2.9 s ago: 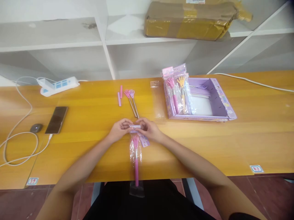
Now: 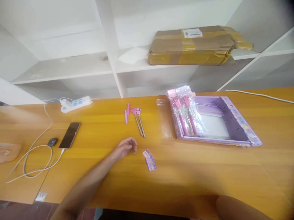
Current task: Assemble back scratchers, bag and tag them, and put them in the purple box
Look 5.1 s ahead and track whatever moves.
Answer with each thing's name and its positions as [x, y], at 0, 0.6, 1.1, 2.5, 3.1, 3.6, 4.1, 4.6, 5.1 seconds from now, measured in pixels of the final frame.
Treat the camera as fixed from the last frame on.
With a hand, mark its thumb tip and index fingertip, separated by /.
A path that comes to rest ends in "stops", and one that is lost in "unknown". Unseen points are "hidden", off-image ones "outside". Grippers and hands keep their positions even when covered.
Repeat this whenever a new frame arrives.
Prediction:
purple claw with telescopic metal shaft: [141, 122] [141, 122] [141, 122] [147, 115] [174, 139] [175, 146] [173, 149] [173, 149] [172, 151]
purple handle sleeve: [126, 117] [126, 117] [126, 117] [126, 119] [143, 149] [141, 145] [141, 146] [141, 148] [139, 149]
left hand: [132, 147]/[135, 146] [133, 147]/[136, 146] [135, 149]/[137, 148] [124, 120]/[124, 121] [141, 151]/[144, 151] [139, 150]/[144, 144] [139, 149]/[144, 145] [139, 150]/[143, 147] [137, 151]/[142, 148]

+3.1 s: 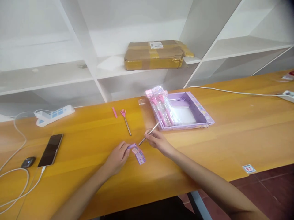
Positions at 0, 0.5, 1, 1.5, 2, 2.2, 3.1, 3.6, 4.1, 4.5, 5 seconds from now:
purple claw with telescopic metal shaft: [152, 130] [156, 136] [154, 140] [155, 139] [155, 142] [155, 144] [146, 143] [149, 164] [153, 164] [152, 167] [152, 175]
purple handle sleeve: [130, 147] [129, 144] [129, 145] [129, 147] [128, 148] [128, 150] [117, 152] [118, 171] [121, 171] [122, 172] [130, 179]
left hand: [129, 149]/[133, 149] [128, 148]/[132, 142] [127, 148]/[132, 143] [128, 149]/[132, 145] [126, 150]/[130, 147] [126, 151]/[130, 149] [113, 155]/[119, 150] [116, 173]/[119, 169] [122, 172]/[124, 169] [123, 174]/[124, 173] [130, 179]/[130, 181]
right hand: [146, 133]/[147, 136] [151, 135]/[148, 138] [149, 138]/[145, 144] [150, 137]/[146, 143] [149, 140]/[149, 143] [149, 141]/[148, 145] [167, 130]/[160, 136] [159, 151]/[160, 157] [164, 150]/[162, 156] [161, 152]/[160, 159] [154, 162]/[152, 168]

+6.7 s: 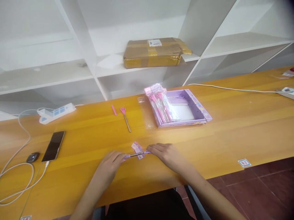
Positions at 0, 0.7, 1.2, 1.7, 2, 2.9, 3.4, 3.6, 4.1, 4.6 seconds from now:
purple claw with telescopic metal shaft: [140, 153] [151, 143] [151, 145] [152, 147] [145, 153] [135, 162] [149, 163] [150, 160] [152, 158] [163, 158]
purple handle sleeve: [125, 157] [87, 153] [90, 154] [93, 159] [126, 161] [127, 164] [82, 177] [87, 175] [88, 178] [106, 175]
left hand: [123, 160]/[127, 156] [86, 156]/[88, 151] [87, 157]/[92, 151] [91, 162]/[95, 158] [123, 162]/[125, 160] [127, 165]/[128, 162] [89, 174]/[89, 174] [89, 171]/[85, 176] [89, 176]/[91, 176] [102, 176]/[109, 172]
right hand: [155, 151]/[146, 151] [218, 138]/[209, 133] [216, 137]/[213, 133] [215, 135]/[212, 132] [167, 148]/[162, 148] [143, 162]/[141, 162] [206, 154]/[199, 153] [208, 151]/[205, 149] [204, 142]/[205, 137] [212, 140]/[215, 135]

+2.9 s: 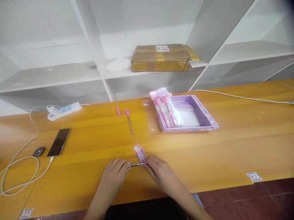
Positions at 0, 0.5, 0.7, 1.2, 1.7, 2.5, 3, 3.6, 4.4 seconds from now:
purple claw with telescopic metal shaft: [137, 164] [151, 167] [152, 164] [155, 162] [166, 163] [145, 165] [147, 164] [157, 154] [156, 153]
purple handle sleeve: [129, 166] [85, 173] [90, 172] [91, 175] [108, 174] [133, 170] [136, 166] [97, 155] [97, 157]
left hand: [129, 167]/[130, 163] [91, 172]/[91, 172] [91, 169]/[88, 174] [92, 174]/[93, 174] [104, 175]/[111, 172] [130, 172]/[137, 167] [136, 165]/[136, 166] [95, 159]/[97, 158] [97, 160]/[99, 158]
right hand: [145, 165]/[143, 165] [212, 163]/[204, 160] [214, 160]/[211, 157] [210, 150]/[211, 145] [219, 148]/[222, 143] [151, 173]/[155, 155] [154, 162]/[149, 158] [222, 151]/[215, 149] [221, 147]/[219, 147]

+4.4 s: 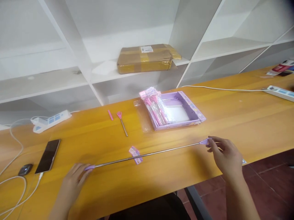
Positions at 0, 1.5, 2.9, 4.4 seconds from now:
purple claw with telescopic metal shaft: [151, 154] [126, 153] [125, 139] [136, 149]
purple handle sleeve: [90, 167] [118, 164] [122, 161] [135, 172]
clear plastic bag: [142, 117] [142, 118] [126, 129] [121, 157]
left hand: [91, 170]/[92, 168] [121, 163]/[120, 162] [122, 147]/[128, 151] [138, 166]/[144, 177]
right hand: [209, 140]/[207, 139] [148, 139]/[148, 132] [130, 154]/[125, 150] [130, 169]/[128, 149]

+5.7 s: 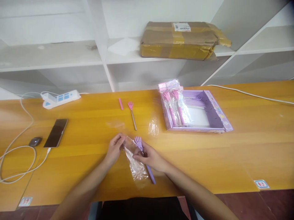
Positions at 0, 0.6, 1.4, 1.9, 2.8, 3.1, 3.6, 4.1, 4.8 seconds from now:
purple claw with telescopic metal shaft: [142, 153] [149, 146] [143, 152] [144, 151] [118, 134] [119, 133] [120, 131] [129, 130] [128, 128]
purple handle sleeve: [151, 174] [155, 163] [160, 167] [160, 168] [134, 142] [131, 144] [128, 141] [134, 142] [135, 144]
clear plastic bag: [132, 156] [103, 128] [114, 129] [127, 133] [104, 127] [120, 134] [121, 133] [129, 133] [129, 130]
left hand: [125, 136]/[125, 142] [117, 131]/[115, 133] [120, 134]/[119, 135] [135, 147]/[134, 141] [122, 134]/[123, 135] [137, 148]/[139, 147] [132, 144]/[133, 144] [135, 148]/[140, 149] [138, 152]/[141, 152]
right hand: [133, 157]/[134, 150] [146, 140]/[142, 146] [138, 149]/[138, 156] [137, 149]/[133, 140] [139, 149]/[138, 149] [135, 154]/[139, 146] [138, 160]/[136, 153] [138, 150]/[137, 150] [138, 149]/[137, 156]

